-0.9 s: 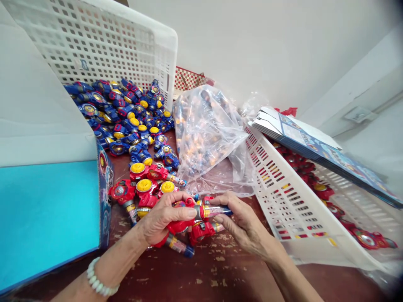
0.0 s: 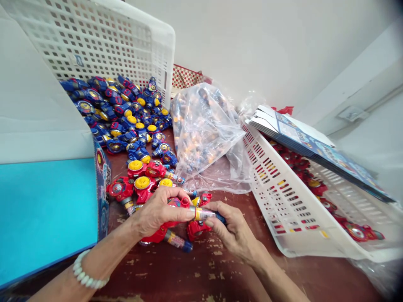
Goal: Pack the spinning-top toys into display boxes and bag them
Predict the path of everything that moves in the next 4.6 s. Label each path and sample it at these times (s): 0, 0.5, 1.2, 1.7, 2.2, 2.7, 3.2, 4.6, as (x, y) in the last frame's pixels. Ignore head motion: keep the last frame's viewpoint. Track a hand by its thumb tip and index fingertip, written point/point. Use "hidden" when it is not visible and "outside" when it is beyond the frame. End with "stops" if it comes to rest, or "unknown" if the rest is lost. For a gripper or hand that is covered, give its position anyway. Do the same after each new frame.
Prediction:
red spinning-top launcher: (179, 207) (181, 208) (174, 197) (171, 193) (157, 175) stops
blue-capped candy tube: (208, 216) (202, 213) (201, 197) (196, 190) (181, 178) stops
red spinning-top launcher: (204, 200) (204, 200) (204, 200) (204, 200) (206, 195) (179, 190) (170, 189) (179, 208)
blue-capped candy tube: hidden hidden hidden hidden hidden hidden (218, 179) (207, 216)
left hand: (195, 213)/(189, 209) (192, 213)/(190, 208) (187, 202)/(185, 194) (181, 192)/(181, 187) (210, 204)/(208, 186) (187, 182)/(181, 182) (180, 178)/(177, 180) (191, 191)/(184, 195)
right hand: (206, 220)/(201, 213) (206, 209)/(201, 212) (213, 190)/(212, 209) (204, 192)/(201, 186) (200, 203)/(203, 189) (211, 162)/(212, 156) (223, 179)/(218, 176) (210, 222)/(206, 209)

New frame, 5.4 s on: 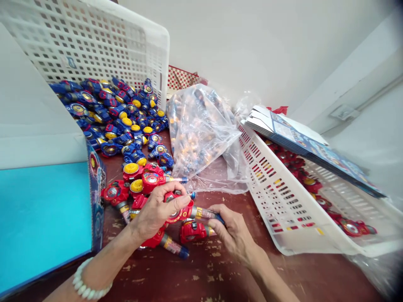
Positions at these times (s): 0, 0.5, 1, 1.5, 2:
right hand: (210, 218)/(207, 217) (213, 210)/(209, 216) (211, 216)/(209, 217) (213, 209)/(215, 223) (214, 216)/(210, 220)

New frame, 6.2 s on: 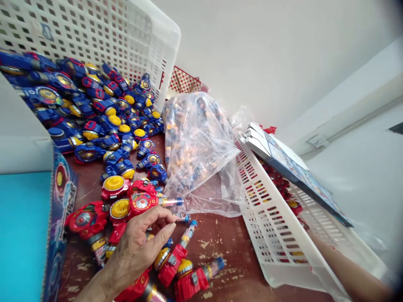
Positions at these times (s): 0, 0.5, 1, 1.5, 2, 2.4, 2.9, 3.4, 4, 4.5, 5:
red spinning-top launcher: hidden hidden (307, 192) (150, 232) (140, 237) (142, 240) (140, 245) (143, 258) (152, 252) (152, 255) (153, 245)
blue-capped candy tube: hidden hidden hidden hidden hidden hidden (182, 241) (186, 257) (185, 256) (187, 254) (189, 249)
red spinning-top launcher: hidden hidden (329, 229) (218, 235) (213, 231) stops
left hand: (174, 225)/(174, 227) (173, 225)/(172, 226) (187, 234)/(183, 231) (163, 223)/(158, 210) (150, 230)/(147, 202) (152, 229)/(148, 211) (156, 231)/(150, 216) (164, 249)/(156, 237) (169, 243)/(159, 233) (172, 247)/(161, 233) (167, 232)/(158, 223)

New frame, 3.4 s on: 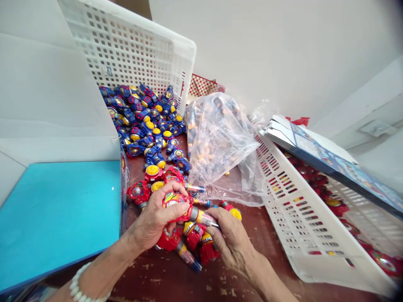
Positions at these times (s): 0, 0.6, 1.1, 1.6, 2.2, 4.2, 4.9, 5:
red spinning-top launcher: (177, 208) (182, 208) (182, 208) (182, 204) (182, 205) hidden (203, 209) (203, 209)
blue-capped candy tube: (207, 220) (208, 220) (210, 218) (211, 216) (206, 218) (220, 203) stops
red spinning-top launcher: (232, 213) (232, 213) (232, 213) (232, 213) (232, 213) (198, 223) (173, 214) (175, 215)
left hand: (191, 203)/(185, 199) (194, 203)/(187, 199) (196, 203)/(188, 197) (192, 196)/(185, 193) (194, 200)/(187, 197) (207, 206)/(201, 190) (182, 204)/(178, 193) (186, 203)/(182, 195)
right hand: (210, 229)/(204, 215) (213, 229)/(206, 220) (216, 219)/(211, 226) (220, 212)/(215, 223) (214, 216)/(206, 218) (208, 238)/(202, 207) (232, 175)/(236, 168) (236, 179)/(239, 175)

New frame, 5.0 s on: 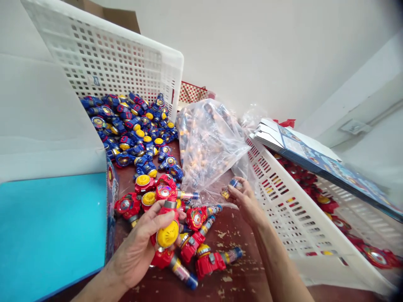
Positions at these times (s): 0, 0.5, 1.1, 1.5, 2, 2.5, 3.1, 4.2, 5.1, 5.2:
red spinning-top launcher: (166, 228) (180, 236) (182, 241) (178, 248) (182, 249) (184, 240) (186, 232) (241, 246) stops
blue-capped candy tube: (230, 188) (217, 218) (214, 233) (206, 251) (204, 250) (206, 245) (206, 235) (238, 222) stops
blue spinning-top launcher: hidden hidden hidden hidden hidden hidden hidden hidden (165, 179) (165, 189)
blue-capped candy tube: hidden hidden hidden hidden hidden hidden hidden hidden (218, 203) (202, 212)
left hand: (177, 214)/(174, 205) (198, 246)/(198, 225) (195, 247)/(197, 245) (186, 255)/(191, 258) (181, 249)/(191, 245) unknown
right hand: (229, 185)/(232, 179) (219, 219)/(224, 206) (213, 235)/(221, 225) (209, 266)/(201, 245) (205, 246)/(207, 261) (210, 249)/(206, 254) (204, 239)/(200, 237) (216, 168)/(218, 165) (226, 193)/(221, 195) (211, 203)/(204, 197)

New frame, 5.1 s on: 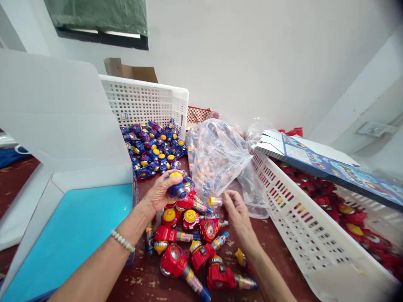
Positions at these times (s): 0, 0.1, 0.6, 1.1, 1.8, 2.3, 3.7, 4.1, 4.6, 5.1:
blue spinning-top launcher: (175, 185) (175, 191) (158, 204) (155, 203) (153, 169) (151, 180) (155, 176) stops
blue-capped candy tube: (216, 201) (203, 207) (184, 224) (174, 222) (158, 190) (144, 197) (151, 191) stops
blue-capped candy tube: hidden hidden hidden hidden hidden hidden (207, 205) (209, 211) (210, 208) (198, 206)
left hand: (183, 177)/(179, 173) (184, 185)/(178, 180) (170, 197)/(160, 190) (167, 199)/(158, 192) (162, 170)/(157, 165) (158, 179)/(161, 176) (185, 189)/(186, 191) (192, 192)/(189, 194) (190, 195)/(188, 193) (187, 194)/(184, 192)
right hand: (224, 194)/(222, 198) (210, 201)/(206, 199) (184, 230)/(182, 218) (169, 231)/(175, 227) (229, 181)/(225, 184) unknown

